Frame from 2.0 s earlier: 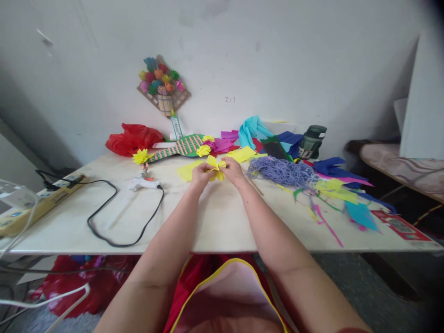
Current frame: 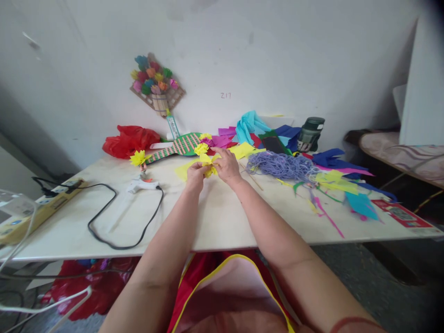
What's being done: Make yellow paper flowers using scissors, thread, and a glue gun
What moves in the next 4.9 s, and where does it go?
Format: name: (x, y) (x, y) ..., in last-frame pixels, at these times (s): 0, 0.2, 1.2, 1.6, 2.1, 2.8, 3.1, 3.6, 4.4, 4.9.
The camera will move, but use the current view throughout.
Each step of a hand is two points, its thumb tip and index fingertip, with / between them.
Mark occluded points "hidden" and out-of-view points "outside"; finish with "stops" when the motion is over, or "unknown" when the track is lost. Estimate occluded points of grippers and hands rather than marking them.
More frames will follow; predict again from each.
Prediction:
left hand: (211, 167)/(205, 166) (211, 166)/(206, 166) (214, 169)/(211, 167) (213, 170)/(212, 167) (213, 166)/(208, 164) (217, 165)/(208, 163) (216, 164)/(208, 161) (216, 166)/(209, 155) (210, 163)/(205, 161) (217, 166)/(212, 160)
right hand: (214, 165)/(211, 168) (216, 165)/(213, 164) (216, 166)/(215, 166) (216, 167)/(214, 166) (216, 161)/(208, 160) (217, 162)/(214, 163) (217, 162)/(214, 162) (219, 164)/(214, 164) (223, 156)/(223, 152) (220, 161)/(220, 157)

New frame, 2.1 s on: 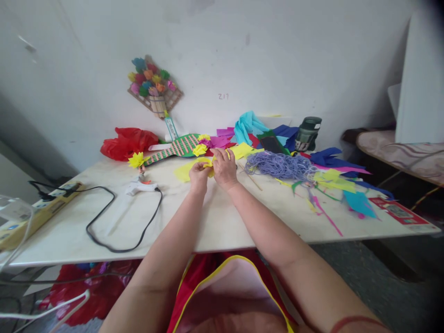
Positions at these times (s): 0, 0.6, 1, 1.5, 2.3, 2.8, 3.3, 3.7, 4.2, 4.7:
left hand: (212, 167)/(206, 164) (216, 165)/(207, 164) (215, 165)/(206, 162) (214, 167)/(207, 156) (209, 164)/(204, 162) (216, 167)/(210, 161) unknown
right hand: (214, 162)/(207, 161) (216, 163)/(213, 164) (215, 163)/(213, 163) (217, 165)/(212, 165) (221, 157)/(222, 152) (218, 161)/(218, 158) (221, 164)/(218, 157) (221, 165)/(217, 156) (222, 162)/(221, 157) (223, 162)/(222, 159)

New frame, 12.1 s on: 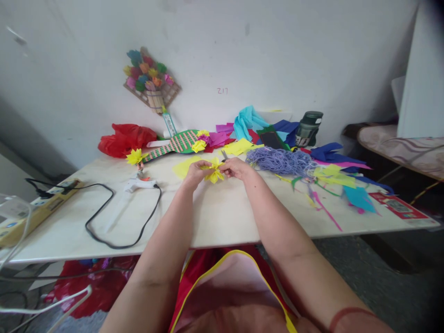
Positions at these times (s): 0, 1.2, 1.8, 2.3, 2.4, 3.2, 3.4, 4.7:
left hand: (216, 171)/(211, 166) (215, 168)/(210, 165) (212, 166)/(206, 164) (211, 167)/(206, 164) (211, 167)/(206, 164) (210, 166)/(205, 163) (211, 166)/(205, 163) (212, 164)/(205, 158)
right hand: (219, 169)/(222, 167) (217, 165)/(217, 163) (216, 163)/(214, 165) (215, 163)/(213, 163) (215, 164)/(212, 163) (214, 162)/(211, 161) (215, 163)/(211, 163) (223, 154)/(220, 155)

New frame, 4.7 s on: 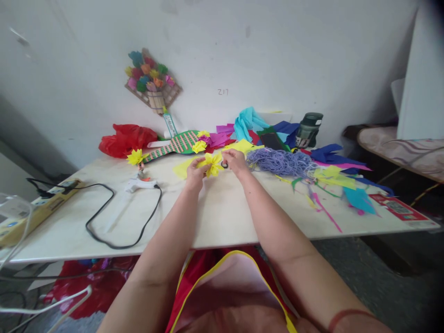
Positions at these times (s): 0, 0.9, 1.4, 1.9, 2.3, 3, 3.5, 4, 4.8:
yellow paper flower: (212, 165) (211, 164) (204, 163) (205, 164) (211, 169) (210, 175) stops
thin wooden stick: hidden hidden hidden hidden (246, 171) (225, 152) (213, 164) (211, 162) (206, 162)
left hand: (212, 164)/(206, 159) (211, 165)/(199, 152) (204, 163)/(196, 154) (206, 164)/(201, 156) (211, 167)/(207, 161) (207, 162)/(206, 158) (204, 156)/(205, 160) (207, 157)/(209, 158) (203, 154)/(205, 152)
right hand: (223, 155)/(221, 156) (217, 163)/(218, 160) (240, 162)/(237, 160) (241, 164)/(245, 161) (243, 169)/(244, 165) (226, 156)/(225, 157) (217, 169)/(220, 170) (210, 164)/(215, 167) (204, 161)/(211, 166)

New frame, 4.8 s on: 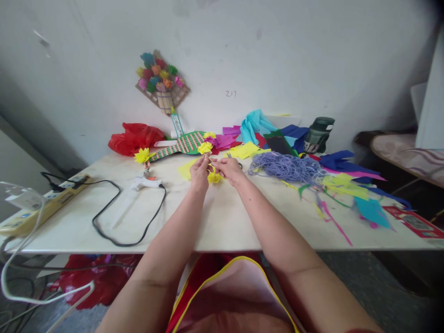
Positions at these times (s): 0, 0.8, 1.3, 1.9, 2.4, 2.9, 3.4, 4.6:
thin wooden stick: (212, 164) (211, 159) (209, 162) (212, 161) (216, 164) (220, 173) (217, 188) (210, 182)
left hand: (208, 155)/(211, 154) (209, 151)/(210, 152) (204, 151)/(209, 158) (206, 148)/(211, 156) (211, 156)/(217, 159) (210, 154)/(213, 156) (221, 161)/(222, 164) (221, 159)/(220, 167)
right hand: (210, 162)/(217, 168) (210, 157)/(215, 166) (209, 161)/(214, 170) (212, 159)/(213, 162) (218, 163)/(218, 166) (223, 153)/(222, 159) (220, 158)/(216, 157) (221, 161)/(216, 164)

